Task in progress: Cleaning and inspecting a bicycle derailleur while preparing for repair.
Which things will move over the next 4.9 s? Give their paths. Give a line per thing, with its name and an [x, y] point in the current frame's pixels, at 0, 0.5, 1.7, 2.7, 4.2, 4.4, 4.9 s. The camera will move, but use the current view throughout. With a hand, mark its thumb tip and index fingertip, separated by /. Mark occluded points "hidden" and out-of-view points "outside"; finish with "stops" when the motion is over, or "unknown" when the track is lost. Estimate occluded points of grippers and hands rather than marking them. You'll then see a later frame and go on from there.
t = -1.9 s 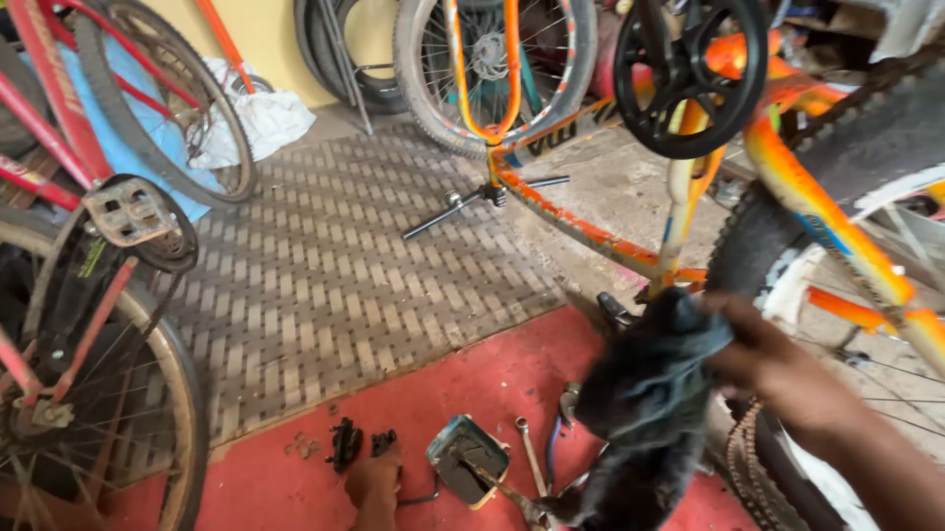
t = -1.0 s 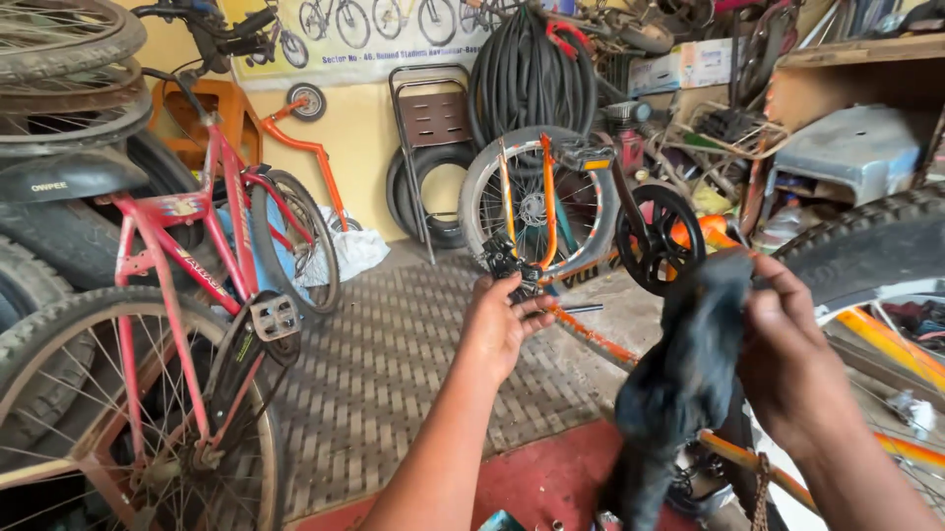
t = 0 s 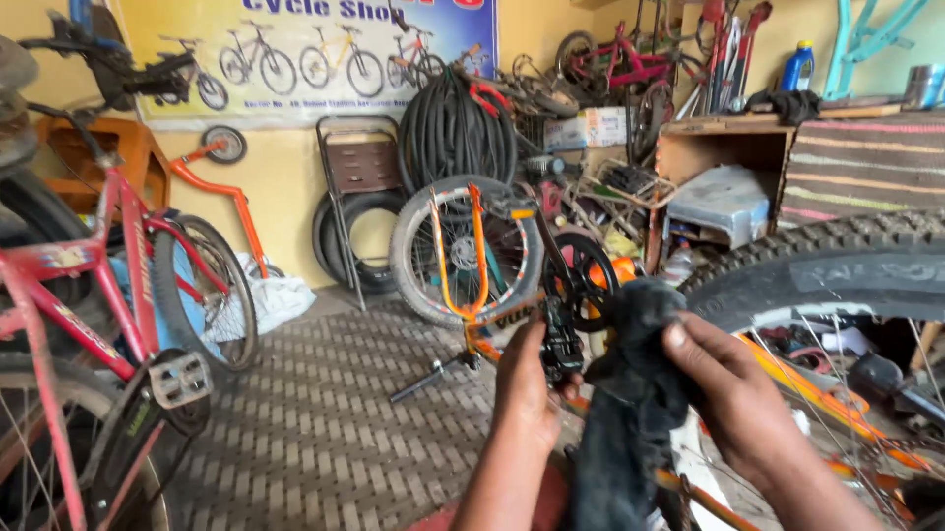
black metal brake caliper: [560, 348] [584, 355] [599, 396] [553, 376] [564, 382] stops
dark cleaning rag: [632, 406] [609, 455] [623, 450] [632, 453] [642, 448] [606, 458] [618, 453]
left hand: [534, 314]/[554, 319] [575, 339]/[589, 365] [581, 357]/[595, 376] [524, 342]/[550, 353] [546, 340]/[574, 334] [561, 356]/[576, 365] [565, 357]/[575, 358]
right hand: [669, 337]/[644, 323] [600, 374]/[609, 341] [630, 339]/[611, 336] [643, 340]/[633, 312] [623, 365]/[622, 328] [602, 366]/[607, 346] [613, 379]/[614, 361]

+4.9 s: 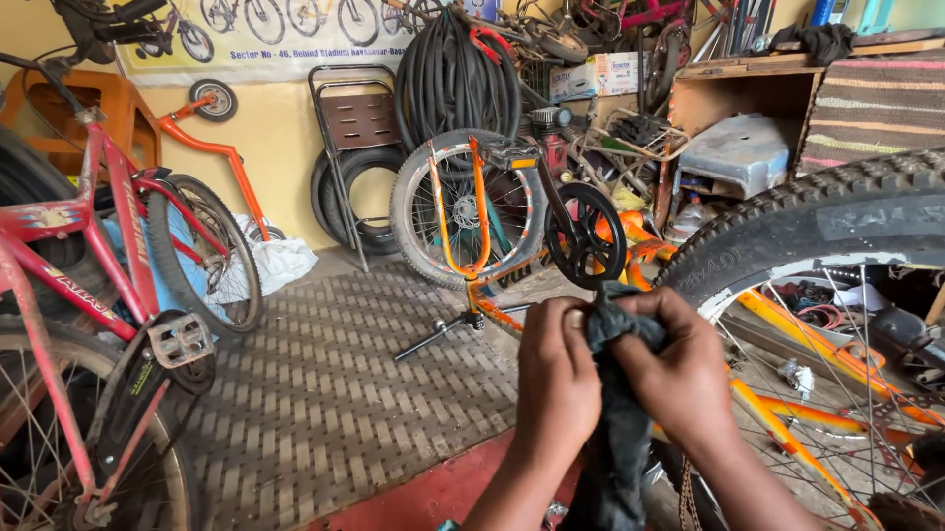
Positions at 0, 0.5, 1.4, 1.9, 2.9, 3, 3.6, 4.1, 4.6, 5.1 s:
black metal brake caliper: [568, 329] [569, 324] [537, 303] [536, 321] [567, 318] [570, 318] [564, 314] [541, 316] [587, 350] [539, 325]
dark cleaning rag: [620, 406] [645, 399] [581, 410] [628, 433] [601, 441] [603, 441] [599, 430] [593, 426] [616, 422] [615, 417]
left hand: [567, 311]/[577, 311] [543, 300]/[557, 299] [519, 295]/[531, 298] [504, 286]/[530, 280] [543, 306]/[568, 314] [547, 307]/[566, 320] [542, 303]/[558, 313] [516, 293]/[537, 308] [570, 308]/[572, 328] [501, 279]/[548, 269]
right hand: [616, 333]/[618, 315] [660, 290]/[637, 296] [559, 375]/[546, 329] [622, 319]/[623, 318] [585, 345]/[586, 335] [591, 338]/[602, 326] [583, 341]/[612, 318] [584, 347]/[600, 319] [612, 310]/[602, 302] [613, 314]/[608, 300]

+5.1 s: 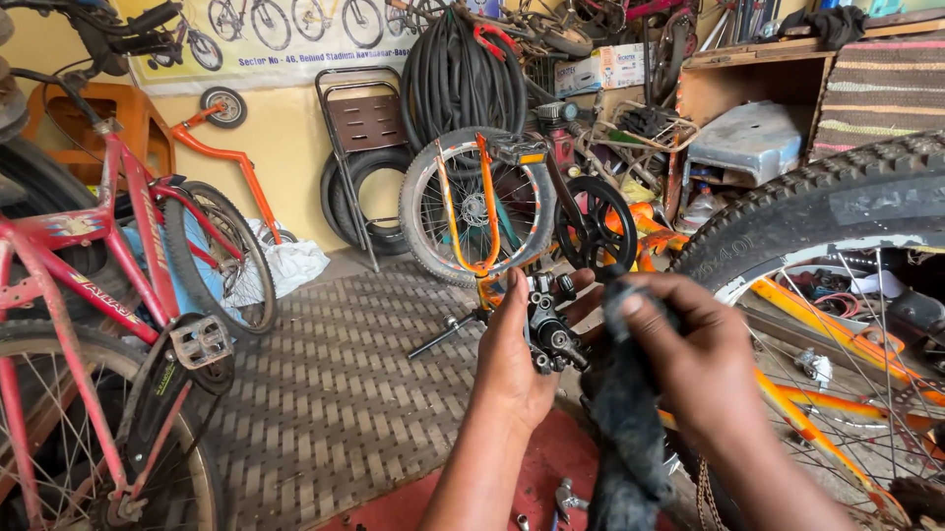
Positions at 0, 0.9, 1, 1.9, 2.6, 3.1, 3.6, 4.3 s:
black metal brake caliper: [548, 322] [537, 328] [546, 332] [520, 334] [530, 331] [531, 315] [525, 314] [539, 321]
dark cleaning rag: [626, 413] [569, 432] [588, 439] [590, 408] [637, 430] [624, 408] [641, 416] [623, 419]
left hand: [508, 276]/[556, 265] [502, 280]/[557, 280] [515, 285]/[559, 287] [487, 277]/[548, 270] [497, 276]/[544, 281] [485, 268]/[522, 278] [479, 270]/[524, 272] [493, 280]/[538, 291]
right hand: [623, 309]/[618, 295] [562, 371]/[568, 345] [566, 368]/[575, 352] [603, 354]/[595, 310] [632, 323]/[617, 346] [629, 304]/[615, 310] [648, 320]/[663, 335] [654, 319]/[645, 300]

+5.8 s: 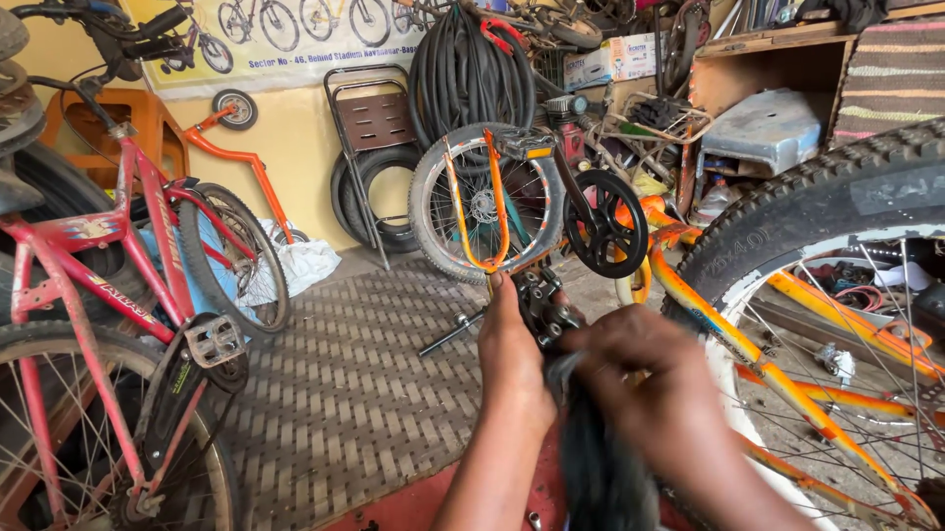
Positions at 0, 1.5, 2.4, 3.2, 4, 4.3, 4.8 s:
black metal brake caliper: [545, 310] [545, 319] [556, 311] [589, 303] [533, 287] [527, 277] [559, 272]
dark cleaning rag: [600, 450] [596, 430] [621, 416] [635, 428] [656, 400] [678, 427] [632, 384]
left hand: [495, 276]/[534, 275] [487, 278]/[516, 272] [579, 316]/[566, 274] [587, 323]/[605, 293] [533, 301]/[552, 296] [542, 294]/[556, 285] [584, 297]/[582, 281]
right hand: [595, 354]/[586, 334] [617, 339]/[617, 333] [618, 340]/[621, 278] [599, 336]/[625, 293] [678, 294]/[673, 282] [665, 364]/[656, 339] [640, 260]/[631, 237]

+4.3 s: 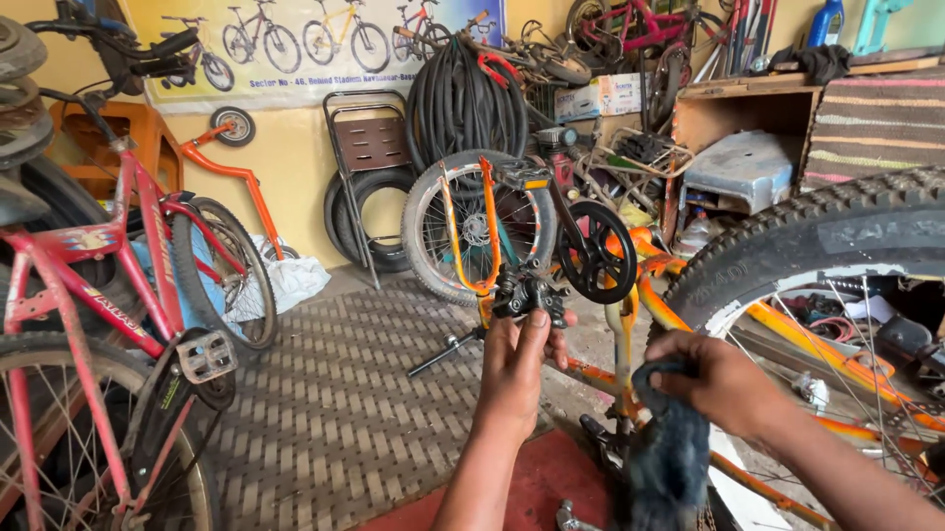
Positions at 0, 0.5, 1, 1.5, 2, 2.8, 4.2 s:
black metal brake caliper: [527, 296] [556, 292] [571, 309] [575, 316] [567, 307] [568, 317] [534, 295]
dark cleaning rag: [667, 442] [626, 400] [596, 470] [601, 443] [649, 408] [638, 423] [711, 354]
left hand: [541, 313]/[554, 304] [580, 316]/[578, 301] [574, 310]/[585, 317] [606, 333]/[571, 295] [588, 327]/[584, 309] [595, 338]/[572, 298] [553, 313]/[556, 306]
right hand: [654, 382]/[645, 357] [633, 282]/[624, 260] [587, 353]/[603, 297] [611, 335]/[620, 307] [671, 301]/[660, 258] [589, 333]/[594, 315] [724, 313]/[697, 269]

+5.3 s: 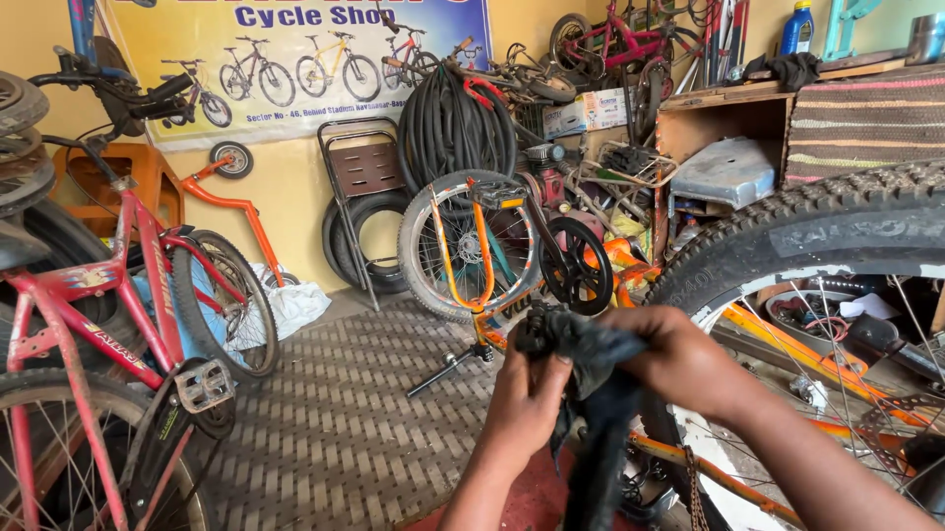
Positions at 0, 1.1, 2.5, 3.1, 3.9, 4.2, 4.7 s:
black metal brake caliper: [534, 333] [573, 349] [549, 354] [522, 356] [538, 342] [540, 349] [506, 350]
dark cleaning rag: [598, 398] [583, 461] [585, 430] [603, 422] [581, 447] [607, 427] [632, 405]
left hand: [567, 354]/[551, 323] [591, 373]/[549, 325] [600, 389]/[517, 306] [483, 333]/[500, 316] [523, 327]/[530, 317] [500, 310]/[526, 289] [459, 318]/[504, 307]
right hand: [612, 359]/[588, 345] [602, 336]/[609, 333] [588, 338]/[578, 343] [602, 324]/[600, 324] [570, 337]/[571, 340] [612, 300]/[609, 301] [625, 295]/[613, 285]

